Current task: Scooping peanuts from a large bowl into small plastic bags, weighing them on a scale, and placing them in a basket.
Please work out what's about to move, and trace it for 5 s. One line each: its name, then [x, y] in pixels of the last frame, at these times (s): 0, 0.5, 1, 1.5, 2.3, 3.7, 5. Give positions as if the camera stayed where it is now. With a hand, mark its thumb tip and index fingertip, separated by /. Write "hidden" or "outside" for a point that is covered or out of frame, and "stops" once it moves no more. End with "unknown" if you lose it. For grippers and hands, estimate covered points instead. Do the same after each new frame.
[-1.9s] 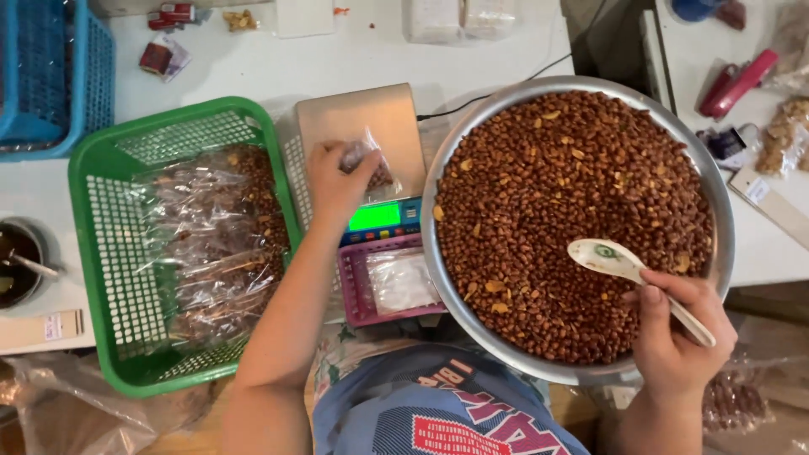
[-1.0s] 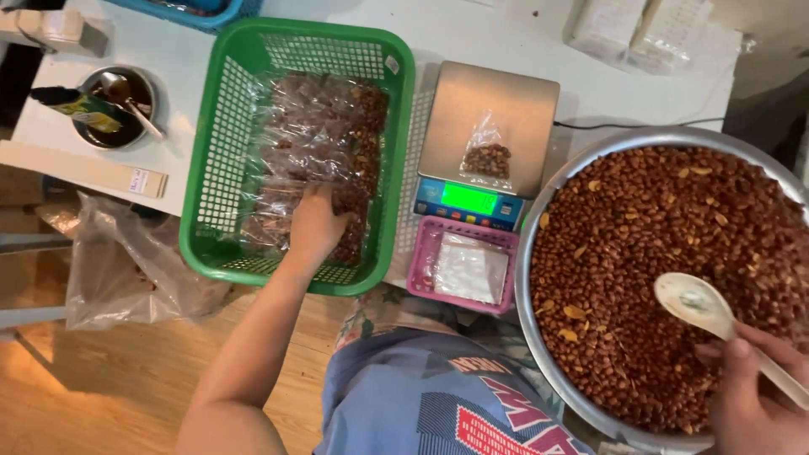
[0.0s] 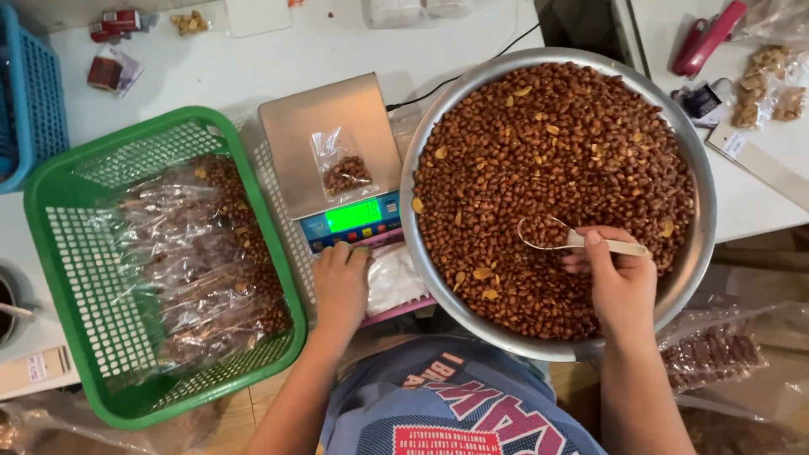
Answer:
white soup spoon: [571, 239] [572, 246] [575, 253] [630, 224] [569, 247] [630, 208] [583, 242]
small clear peanut bag: [341, 168] [341, 168] [341, 168] [341, 168] [378, 170] [251, 304] hidden
small clear peanut bag: hidden [431, 267] [502, 271] [425, 189] hidden [340, 186] [340, 186]
left hand: [372, 260]/[363, 262] [426, 258]/[422, 250] [525, 240]/[528, 235] [419, 181]/[429, 189] [360, 161]/[354, 147] [262, 315]/[251, 303] [446, 250]/[442, 241]
right hand: [595, 231]/[579, 231] [601, 234]/[583, 236] [589, 249]/[578, 249] [652, 238]/[647, 229] [588, 240]/[579, 241] [658, 224]/[657, 211] [617, 231]/[594, 235]

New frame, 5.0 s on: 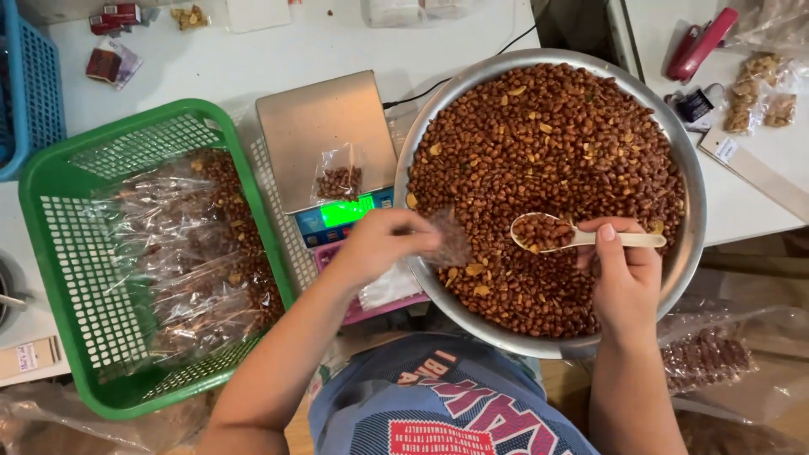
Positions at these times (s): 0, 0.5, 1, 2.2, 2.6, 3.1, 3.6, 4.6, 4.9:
white soup spoon: [575, 235] [543, 241] [562, 238] [615, 237] [614, 224] [579, 242] [604, 231] [572, 237] [584, 229]
small clear peanut bag: [338, 177] [338, 177] [339, 165] [494, 242] [487, 247] [336, 176] stops
small clear peanut bag: [442, 240] [505, 246] [350, 180] [332, 175] [332, 175] [294, 141] [107, 200] [112, 190] [112, 190]
small clear peanut bag: hidden hidden hidden hidden hidden hidden hidden [371, 240] [456, 237]
left hand: [440, 241]/[437, 232] [519, 265]/[536, 221] [337, 147]/[343, 151] [489, 267]/[502, 206] [483, 231]/[494, 223] [300, 136]/[295, 121] [102, 206]/[92, 190] [370, 232]/[371, 234] [453, 232]/[451, 233]
right hand: [608, 225]/[586, 228] [561, 252]/[546, 243] [574, 244]/[573, 236] [637, 247]/[625, 240] [630, 253]/[627, 242] [597, 255]/[596, 245] [614, 233]/[625, 227] [603, 233]/[590, 230] [616, 224]/[601, 226]

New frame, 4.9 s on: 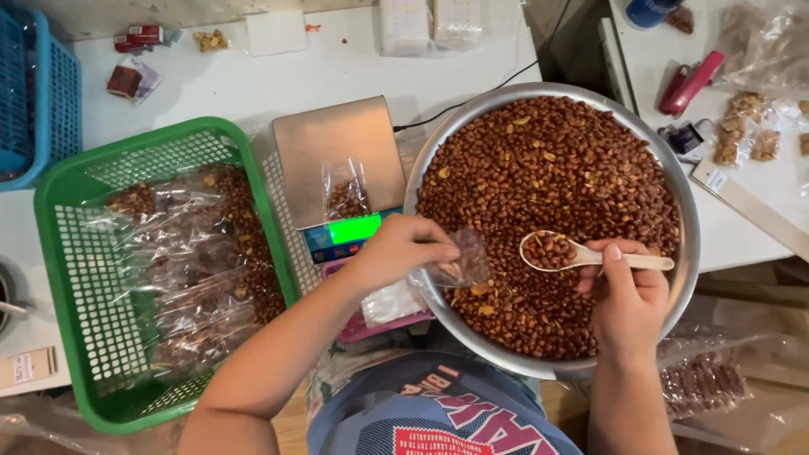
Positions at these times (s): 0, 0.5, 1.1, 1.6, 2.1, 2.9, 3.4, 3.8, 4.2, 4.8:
white soup spoon: [583, 254] [570, 254] [590, 257] [597, 254] [568, 285] [551, 273] [555, 260] [574, 270] [553, 261] [554, 265]
small clear peanut bag: [345, 193] [345, 193] [336, 187] [132, 208] [143, 198] stops
small clear peanut bag: [460, 258] [521, 269] [354, 205] [349, 193] [349, 193] [349, 193] [349, 193] [349, 193] [349, 193] [332, 183]
small clear peanut bag: hidden hidden hidden hidden hidden hidden hidden [470, 270] [530, 267] [352, 194]
left hand: [457, 253]/[455, 254] [535, 268]/[545, 238] [341, 181]/[334, 173] [144, 205]/[132, 197] [333, 233]/[327, 218] [378, 249]/[375, 235] [374, 275]/[385, 268] [459, 273]/[457, 263] [518, 274]/[530, 254] [340, 172]/[343, 181]
right hand: [613, 250]/[599, 251] [580, 276]/[571, 266] [613, 267]/[608, 259] [614, 246]/[619, 249] [579, 278]/[594, 283] [555, 265]/[551, 273] [582, 255]/[568, 253] [604, 261]/[586, 259] [572, 275]/[557, 274] [565, 273]/[564, 264]

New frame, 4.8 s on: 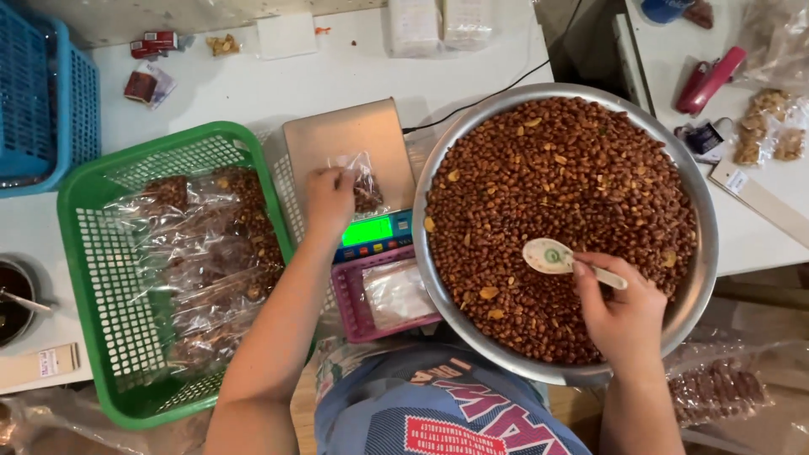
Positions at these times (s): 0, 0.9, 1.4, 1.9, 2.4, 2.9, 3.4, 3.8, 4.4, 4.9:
white soup spoon: [569, 262] [605, 270] [620, 262] [625, 254] [563, 279] [551, 270] [573, 271] [553, 270] [605, 262] [624, 258]
small clear peanut bag: [344, 179] [471, 236] [496, 248] [487, 266] [363, 197] stops
small clear peanut bag: [364, 190] [366, 202] [366, 202] [366, 202] [338, 163] [324, 161] [426, 229] [433, 232] [487, 273] [455, 247]
left hand: [353, 169]/[355, 177] [483, 265]/[484, 221] [496, 287]/[501, 218] [486, 265]/[496, 255] [348, 165]/[346, 151] [313, 159]/[308, 150] [441, 254]/[410, 179] [441, 251]/[427, 198] [489, 296]/[500, 240] [452, 240]/[461, 239]
right hand: [579, 270]/[579, 260] [622, 266]/[613, 270] [641, 264]/[630, 262] [644, 279]/[636, 272] [577, 286]/[576, 277] [573, 271]/[563, 270] [596, 268]/[585, 268] [570, 265]/[560, 268] [628, 268]/[613, 260] [647, 279]/[639, 271]

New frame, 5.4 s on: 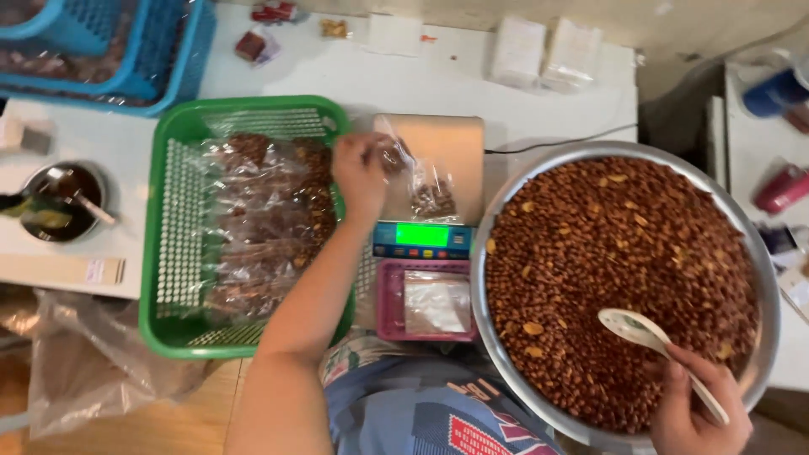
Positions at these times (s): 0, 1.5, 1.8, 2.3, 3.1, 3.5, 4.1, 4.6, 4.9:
white soup spoon: [657, 343] [626, 330] [628, 337] [650, 337] [734, 347] [680, 347] [657, 348] [614, 322] [627, 325]
small clear peanut bag: [392, 154] [274, 149] [274, 149] [274, 149] [274, 149] [274, 149] hidden hidden hidden
small clear peanut bag: [431, 195] [431, 195] [431, 195] [431, 195] [431, 195] [415, 179] [293, 150] [306, 156] [306, 156]
small clear peanut bag: hidden hidden [429, 260] [539, 317] [589, 305] [439, 198] [429, 201] stops
left hand: [374, 151]/[383, 136] [427, 279]/[427, 281] [402, 257]/[408, 264] [520, 305]/[514, 302] [578, 296]/[585, 294] [427, 172]/[417, 171] [304, 152]/[280, 145] [441, 291]/[443, 282] [438, 294]/[443, 281]
right hand: [677, 352]/[673, 347] [658, 337]/[640, 330] [661, 342]/[642, 335] [690, 342]/[667, 331] [745, 383]/[735, 380] [710, 369]/[703, 358] [676, 352]/[683, 352] [618, 314]/[611, 320] [656, 329]/[638, 325]

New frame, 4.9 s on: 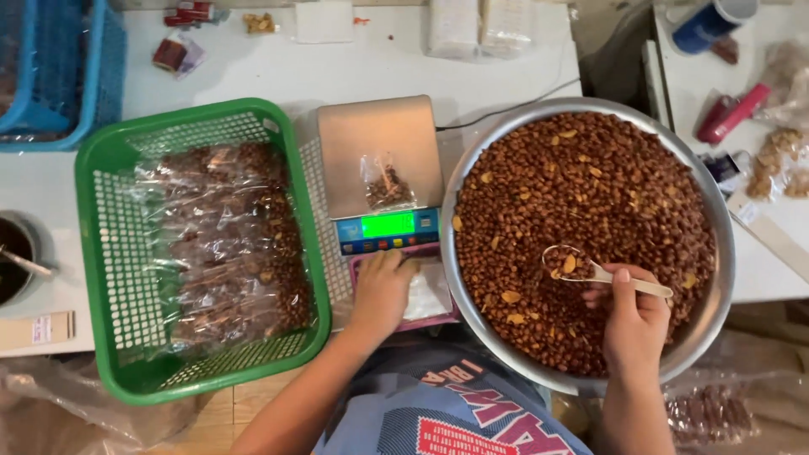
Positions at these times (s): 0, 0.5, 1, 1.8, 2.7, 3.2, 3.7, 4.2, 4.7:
white soup spoon: [597, 273] [598, 279] [619, 287] [597, 287] [593, 291] [626, 287] [601, 285] [577, 290] [588, 297]
small clear peanut bag: [386, 185] [386, 185] [386, 185] [369, 171] [460, 211] [543, 289] [402, 192] [410, 188] [410, 188]
small clear peanut bag: hidden [436, 251] [522, 279] [391, 188] [412, 193] [412, 193] [391, 177] [377, 135] [477, 221]
left hand: [412, 278]/[414, 265] [426, 244]/[428, 260] [513, 284]/[508, 273] [382, 162]/[381, 163] [472, 235]/[455, 183] [544, 318]/[554, 264] [396, 169]/[399, 176] [349, 140]/[341, 113] [463, 247]/[444, 175]
right hand: [623, 272]/[607, 271] [631, 279]/[612, 278] [651, 282]/[628, 279] [607, 295]/[606, 284] [613, 287]/[603, 288] [640, 315]/[636, 306] [610, 299]/[612, 287] [593, 293]/[587, 287] [606, 296]/[599, 295]

